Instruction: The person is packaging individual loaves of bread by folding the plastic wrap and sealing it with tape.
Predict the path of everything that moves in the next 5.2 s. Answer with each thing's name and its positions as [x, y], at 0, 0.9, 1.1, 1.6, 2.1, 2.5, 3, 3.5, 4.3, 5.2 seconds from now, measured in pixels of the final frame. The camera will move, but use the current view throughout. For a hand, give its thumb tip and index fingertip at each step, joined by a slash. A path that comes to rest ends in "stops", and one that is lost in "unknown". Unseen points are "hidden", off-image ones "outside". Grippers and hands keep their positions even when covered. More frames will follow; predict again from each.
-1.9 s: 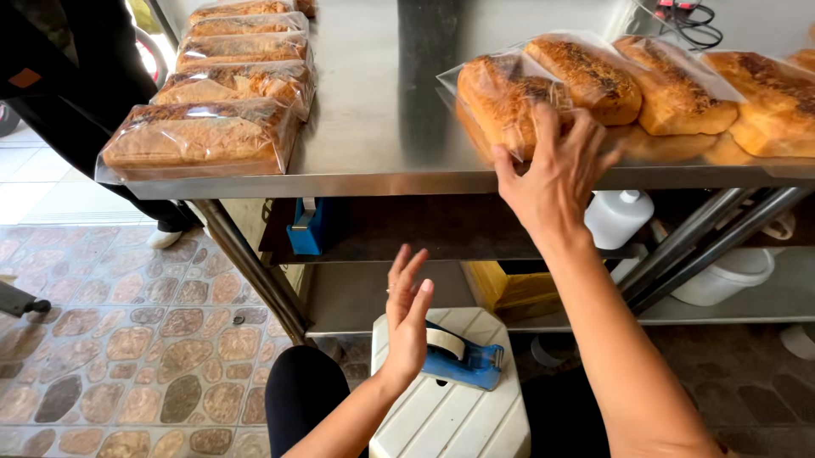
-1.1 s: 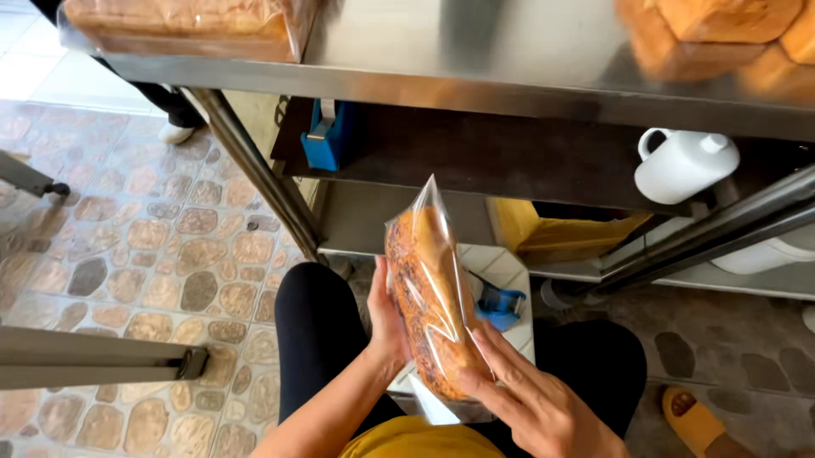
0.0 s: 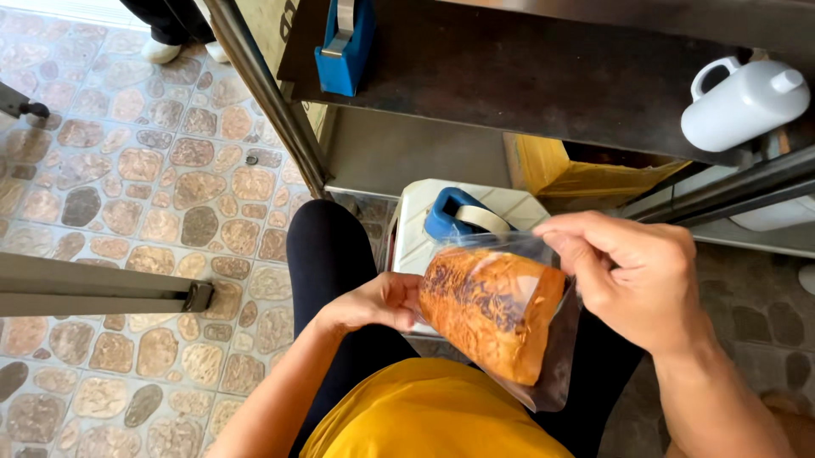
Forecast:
bread loaf in clear plastic bag: [492, 309] [428, 262] [426, 265] [464, 278] [476, 283] [475, 282] [473, 286] [472, 288] [476, 286] [472, 291]
left hand: [409, 326]/[445, 298] [366, 237]/[443, 222] [400, 238]/[442, 234] [384, 235]/[403, 234] [407, 272]/[411, 266] [423, 262]/[423, 262] [419, 256]/[419, 255] [501, 275]/[490, 274] [495, 276]/[489, 274] [495, 279]/[489, 279]
right hand: [564, 227]/[545, 232] [531, 320]/[507, 299] [503, 313]/[497, 307] [553, 294]/[543, 300] [550, 291]/[542, 295] [546, 291]/[541, 297] [533, 290]/[531, 292] [530, 293]/[529, 291] [558, 261]/[564, 273] [511, 292]/[519, 290]

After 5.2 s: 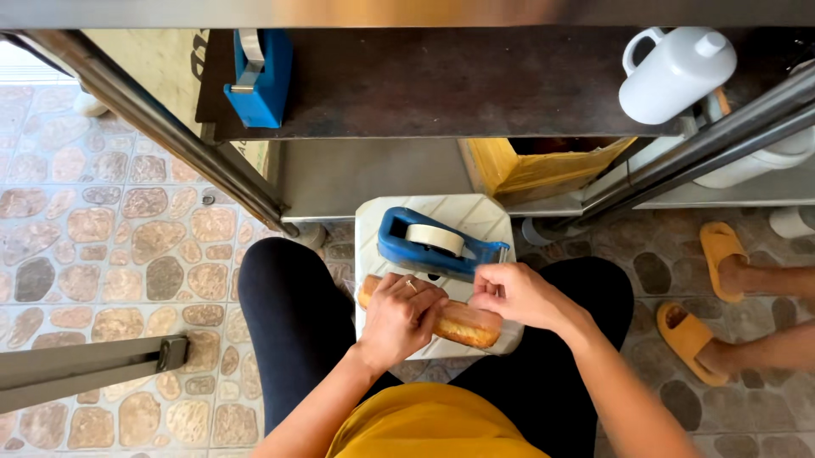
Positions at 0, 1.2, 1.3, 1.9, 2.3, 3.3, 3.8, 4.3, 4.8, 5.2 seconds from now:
bread loaf in clear plastic bag: [433, 312] [430, 312] [429, 313] [424, 318] [423, 312] [413, 372] [336, 365] [333, 355] [328, 377] [326, 387]
left hand: [450, 299]/[445, 298] [378, 280]/[382, 278] [378, 281]/[382, 279] [375, 281]/[379, 282] [372, 283]/[362, 262] [329, 338]/[364, 292] [326, 420]/[336, 375] [301, 441]/[299, 368] [369, 312]/[378, 301] [382, 312]/[380, 307]
right hand: [477, 303]/[484, 299] [518, 274]/[520, 271] [514, 271]/[517, 252] [405, 284]/[407, 282] [425, 275]/[425, 268] [417, 310]/[410, 300] [308, 375]/[306, 351] outside/[301, 453] outside [473, 245]/[476, 233]

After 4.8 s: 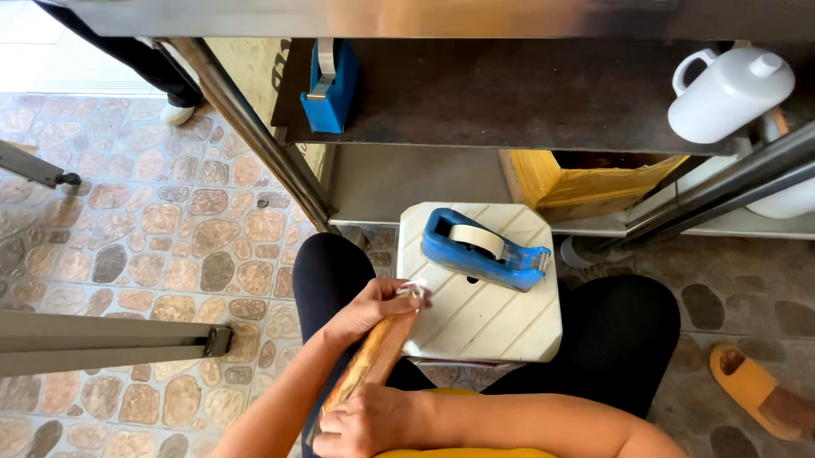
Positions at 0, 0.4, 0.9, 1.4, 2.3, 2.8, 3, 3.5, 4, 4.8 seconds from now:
bread loaf in clear plastic bag: [373, 359] [368, 371] [378, 381] [375, 385] [372, 392] [370, 387] [362, 387] [420, 322] [489, 285] [483, 279]
left hand: [414, 303]/[422, 295] [425, 306]/[423, 301] [443, 321]/[439, 324] [444, 320]/[445, 323] [443, 339]/[443, 324] [438, 340]/[445, 323] [434, 340]/[436, 331] [350, 245]/[419, 240] [475, 286]/[478, 260] [466, 278]/[478, 257]
right hand: [327, 431]/[338, 438] [515, 249]/[518, 239] [555, 276]/[560, 278] [584, 254]/[603, 259] [453, 331]/[453, 327] [438, 307]/[455, 300] [379, 373]/[383, 368] [445, 348]/[456, 292] [526, 311]/[521, 261] [512, 286]/[506, 285]

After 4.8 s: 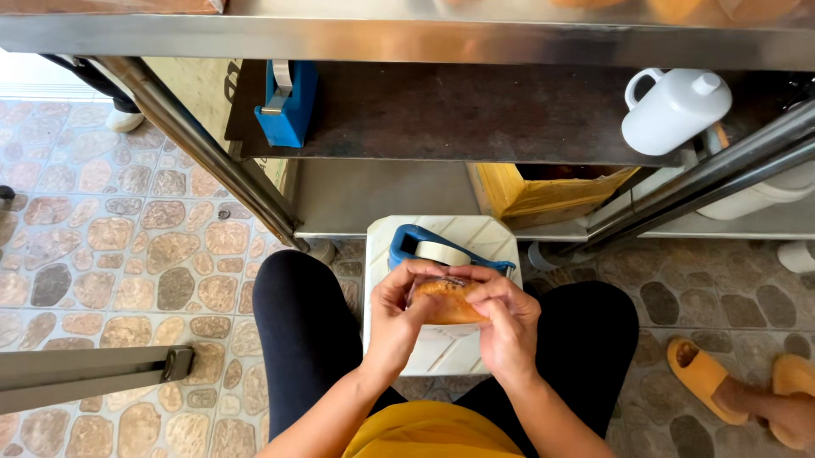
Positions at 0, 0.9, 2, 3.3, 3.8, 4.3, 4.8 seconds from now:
bread loaf in clear plastic bag: [448, 300] [449, 319] [459, 320] [463, 348] [458, 353] [459, 352] [452, 352]
left hand: [432, 300]/[443, 278] [453, 344]/[439, 335] [463, 342]/[456, 337] [469, 403]/[456, 322] [470, 309]/[486, 308] [476, 333]/[479, 301] [467, 319]/[474, 307]
right hand: [478, 306]/[471, 306] [497, 262]/[504, 227] [546, 288]/[558, 303] [500, 311]/[498, 305] [484, 302]/[499, 323] [473, 299]/[479, 318] [464, 295]/[477, 311]

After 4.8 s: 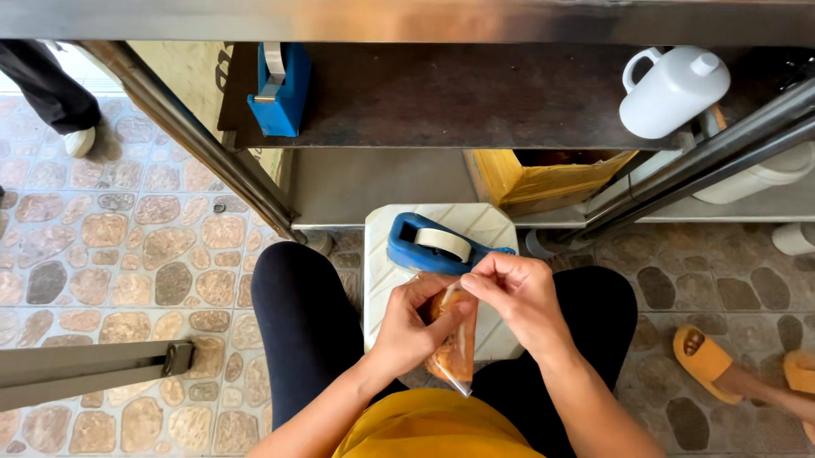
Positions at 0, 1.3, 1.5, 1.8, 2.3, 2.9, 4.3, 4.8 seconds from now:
bread loaf in clear plastic bag: [452, 338] [433, 354] [434, 360] [436, 357] [440, 365] [442, 363] [424, 296] [432, 260]
blue tape dispenser with white roll: [447, 251] [447, 251] [447, 251] [447, 251] [447, 251] [447, 251] [450, 225] [447, 224]
left hand: [467, 304]/[473, 293] [458, 297]/[462, 315] [459, 302]/[463, 311] [457, 302]/[461, 306] [459, 307]/[463, 323] [468, 318]/[470, 313] [420, 249]/[424, 263] [414, 273]/[405, 241]
right hand: [463, 281]/[476, 297] [525, 276]/[523, 270] [522, 264]/[536, 266] [536, 281]/[544, 276] [469, 321]/[485, 311] [478, 302]/[476, 308] [467, 257]/[504, 219] [447, 304]/[459, 289]

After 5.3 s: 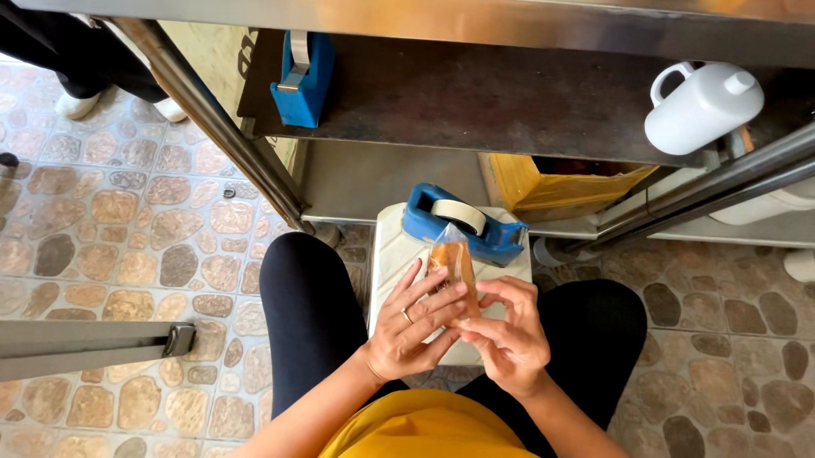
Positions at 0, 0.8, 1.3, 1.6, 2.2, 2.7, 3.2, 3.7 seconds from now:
bread loaf in clear plastic bag: [451, 282] [447, 282] [443, 285] [451, 286] [456, 297] [461, 299] [458, 290] [464, 286]
left hand: [464, 323]/[463, 305] [472, 344]/[505, 322] [458, 344]/[496, 331] [460, 339]/[480, 322] [467, 363]/[469, 369] [477, 348]/[477, 355] [472, 353]/[484, 337] [454, 356]/[477, 338]
right hand: [473, 327]/[462, 322] [497, 222]/[498, 230] [535, 253]/[533, 253] [563, 232]/[573, 241] [495, 337]/[509, 348] [490, 345]/[498, 354] [481, 351]/[490, 337] [482, 332]/[493, 318]

